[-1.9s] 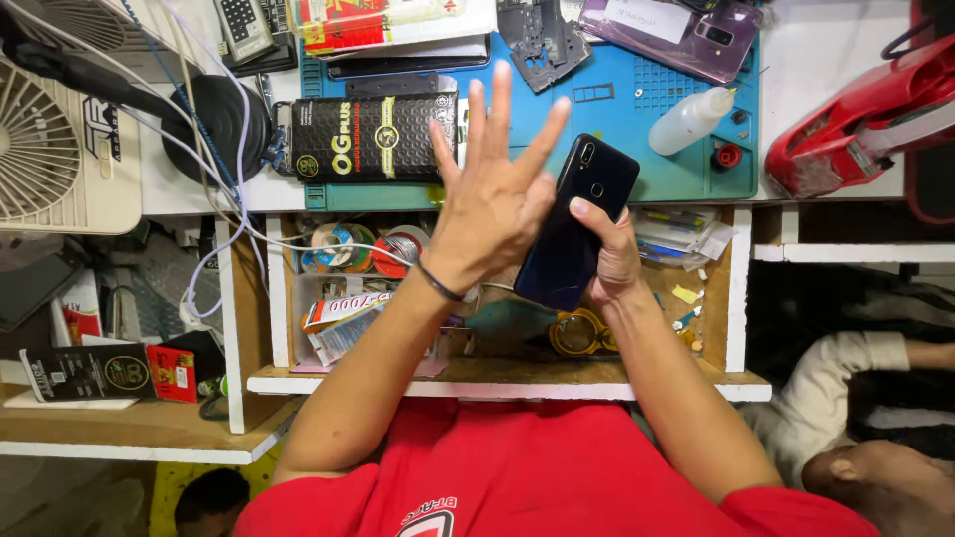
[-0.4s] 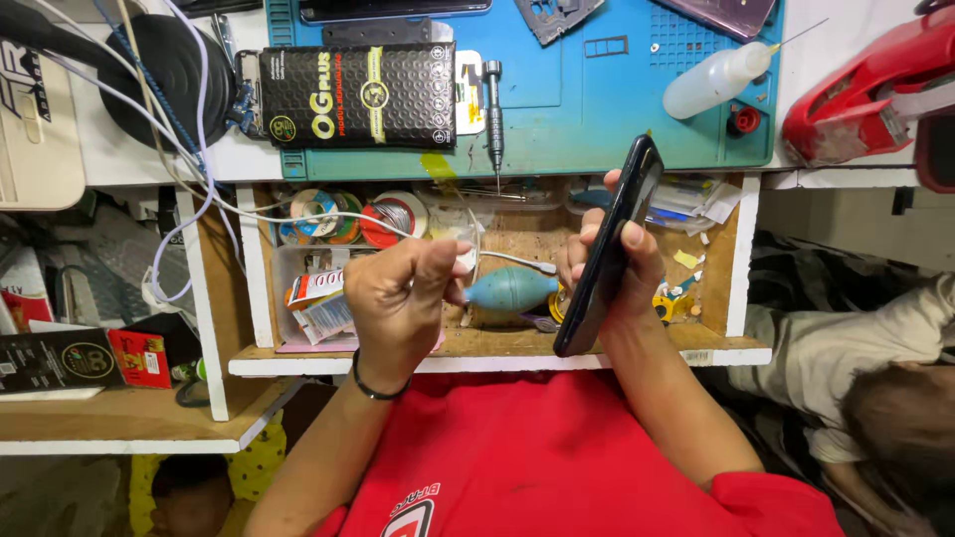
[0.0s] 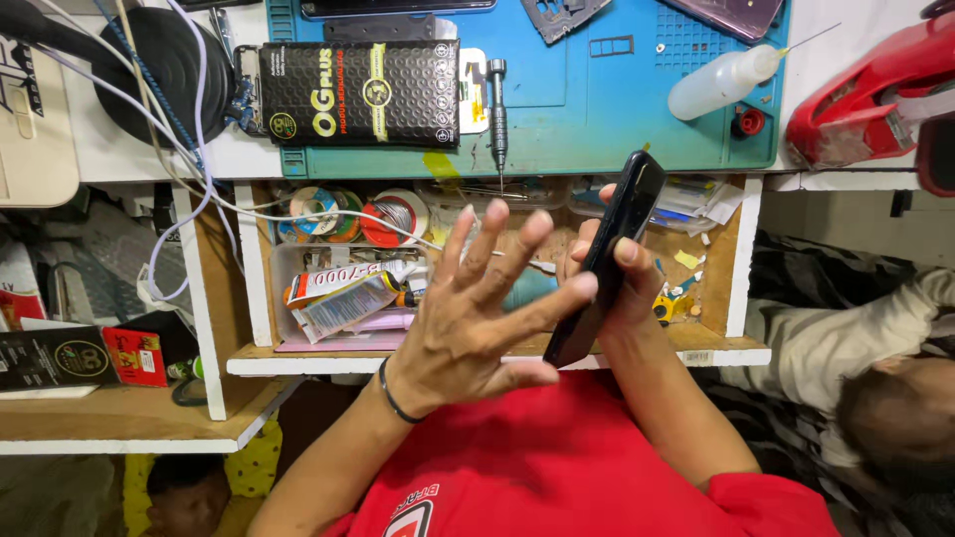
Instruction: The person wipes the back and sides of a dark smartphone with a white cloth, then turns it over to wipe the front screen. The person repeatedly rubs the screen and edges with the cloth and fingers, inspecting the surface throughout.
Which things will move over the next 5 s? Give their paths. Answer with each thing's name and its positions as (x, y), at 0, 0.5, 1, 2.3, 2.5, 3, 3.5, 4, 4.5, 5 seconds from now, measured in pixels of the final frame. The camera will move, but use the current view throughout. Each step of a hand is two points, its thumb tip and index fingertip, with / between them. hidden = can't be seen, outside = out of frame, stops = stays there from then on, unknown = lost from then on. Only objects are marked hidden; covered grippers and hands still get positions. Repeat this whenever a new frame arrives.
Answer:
dark vivo smartphone: (604, 260) (612, 260) (581, 245) (534, 215) (534, 211) (523, 185) (493, 193) (539, 298) (563, 315) (563, 320)
left hand: (556, 382)/(585, 286) (565, 286)/(571, 275) (530, 247)/(535, 241) (477, 211)/(493, 206) (472, 209)/(486, 204) (455, 197)/(467, 188) (480, 246)/(475, 232) (489, 308)/(474, 219) (558, 290)/(568, 267) (553, 295)/(563, 273)
right hand: (625, 247)/(605, 195) (613, 260)/(613, 203) (604, 230)/(572, 199) (546, 248)/(532, 287) (550, 247)/(536, 282) (529, 308)/(521, 334) (574, 241)/(562, 219) (602, 262)/(596, 272) (645, 274)/(600, 253) (629, 264)/(600, 254)

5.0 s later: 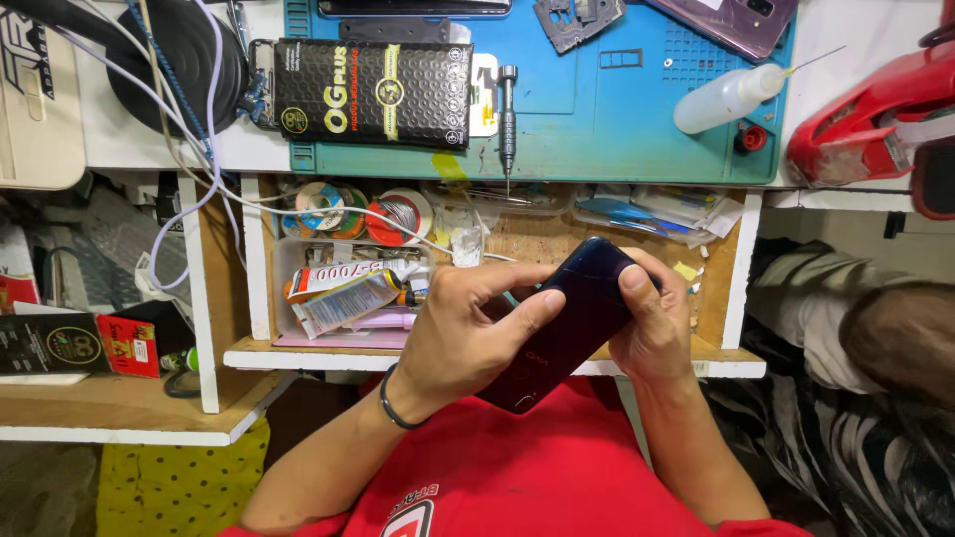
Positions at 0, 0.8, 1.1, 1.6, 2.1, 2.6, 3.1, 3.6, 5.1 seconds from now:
dark vivo smartphone: (564, 324) (594, 314) (591, 320) (578, 324) (590, 289) (533, 310) (534, 315) (594, 265) (605, 289)
left hand: (556, 298)/(566, 277) (589, 296)/(579, 277) (578, 281)/(594, 248) (575, 266)/(584, 253) (550, 305)/(550, 272) (502, 312)/(518, 286) (506, 317)/(529, 293) (520, 299)/(507, 198) (504, 303)/(517, 265)
right hand: (630, 272)/(601, 261) (618, 286)/(605, 247) (578, 305)/(584, 270) (564, 304)/(574, 271) (630, 264)/(623, 224) (628, 273)/(575, 271) (632, 278)/(601, 295) (679, 248)/(662, 217) (706, 284)/(690, 257)

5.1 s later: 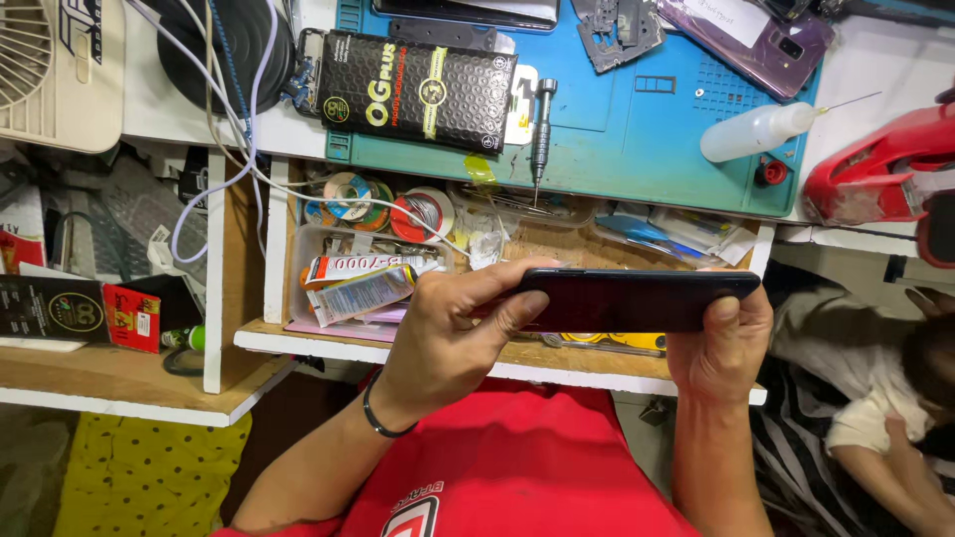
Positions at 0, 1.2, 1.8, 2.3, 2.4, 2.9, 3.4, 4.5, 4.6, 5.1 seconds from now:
dark vivo smartphone: (634, 300) (611, 348) (600, 342) (594, 352) (591, 352) (643, 345) (638, 347) (620, 373) stops
left hand: (542, 302)/(556, 267) (612, 283)/(620, 275) (636, 298)/(655, 278) (637, 288)/(648, 280) (638, 286)/(647, 277) (627, 270)/(633, 212) (609, 351)/(645, 284) (613, 348)/(661, 306) (589, 346)/(632, 310) (589, 360)/(631, 314)
right hand: (729, 305)/(712, 279) (602, 327)/(596, 323) (580, 328)/(594, 354) (584, 319)/(588, 345) (577, 316)/(581, 335) (676, 302)/(650, 282) (642, 312)/(620, 276) (596, 335)/(573, 319) (611, 335)/(607, 348) (598, 343)/(608, 359)

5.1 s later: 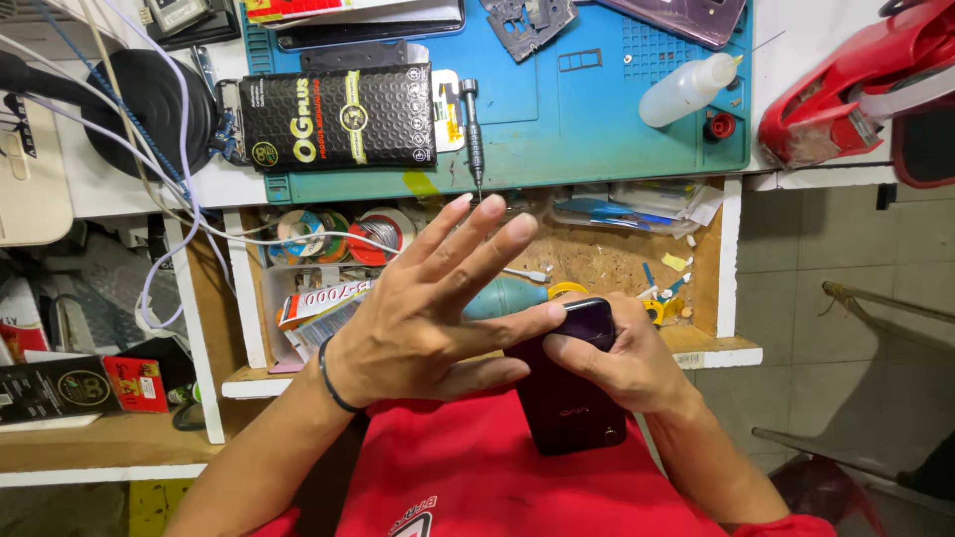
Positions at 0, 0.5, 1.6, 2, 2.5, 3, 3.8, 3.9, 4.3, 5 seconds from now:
dark vivo smartphone: (570, 374) (552, 384) (573, 379) (587, 357) (570, 379) (601, 347) (584, 368) (594, 363) (624, 330) (636, 302)
left hand: (531, 365)/(565, 312) (556, 368)/(604, 293) (538, 368)/(583, 306) (501, 318)/(437, 338) (585, 356)/(620, 281) (459, 305)/(471, 291) (603, 341)/(644, 297) (594, 339)/(622, 296) (584, 381)/(582, 301) (600, 344)/(601, 272)
right hand: (553, 340)/(570, 354) (531, 344)/(552, 341) (552, 340)/(571, 351) (576, 319)/(558, 309) (549, 340)/(535, 308) (595, 304)/(582, 291) (572, 325)/(559, 289) (590, 309)/(607, 322) (664, 280)/(653, 250) (671, 255)/(654, 235)

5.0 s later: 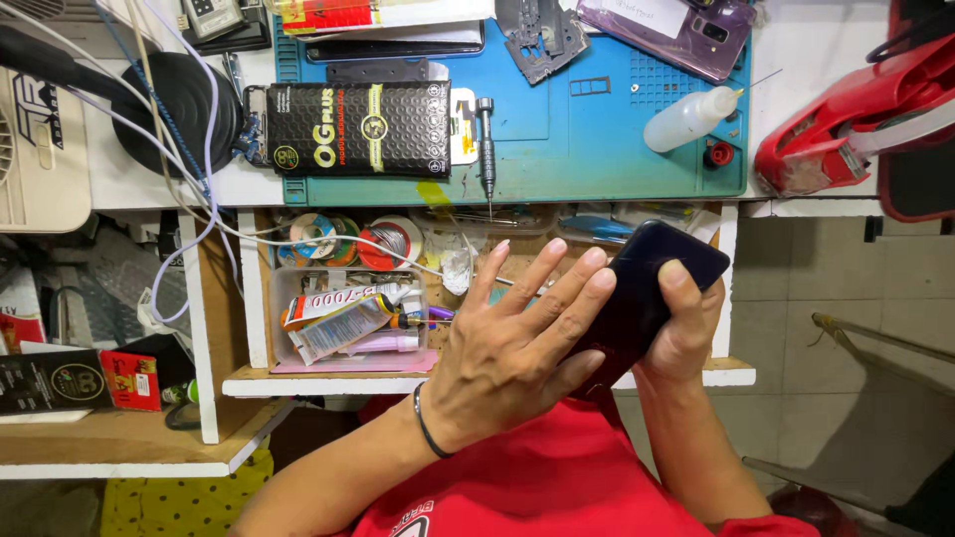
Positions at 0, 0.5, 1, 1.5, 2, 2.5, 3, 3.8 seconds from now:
dark vivo smartphone: (639, 310) (629, 307) (624, 311) (626, 310) (616, 306) (608, 332) (598, 334) (628, 339)
left hand: (604, 348)/(608, 278) (612, 334)/(613, 253) (617, 328)/(613, 243) (606, 343)/(602, 255) (615, 334)/(601, 235) (521, 259)/(531, 222) (600, 360)/(604, 253) (596, 395)/(614, 318)
right hand: (673, 267)/(657, 249) (655, 268)/(641, 244) (646, 273)/(632, 246) (645, 267)/(631, 243) (635, 265)/(622, 241) (640, 277)/(613, 254) (629, 286)/(620, 247) (680, 275)/(643, 246)

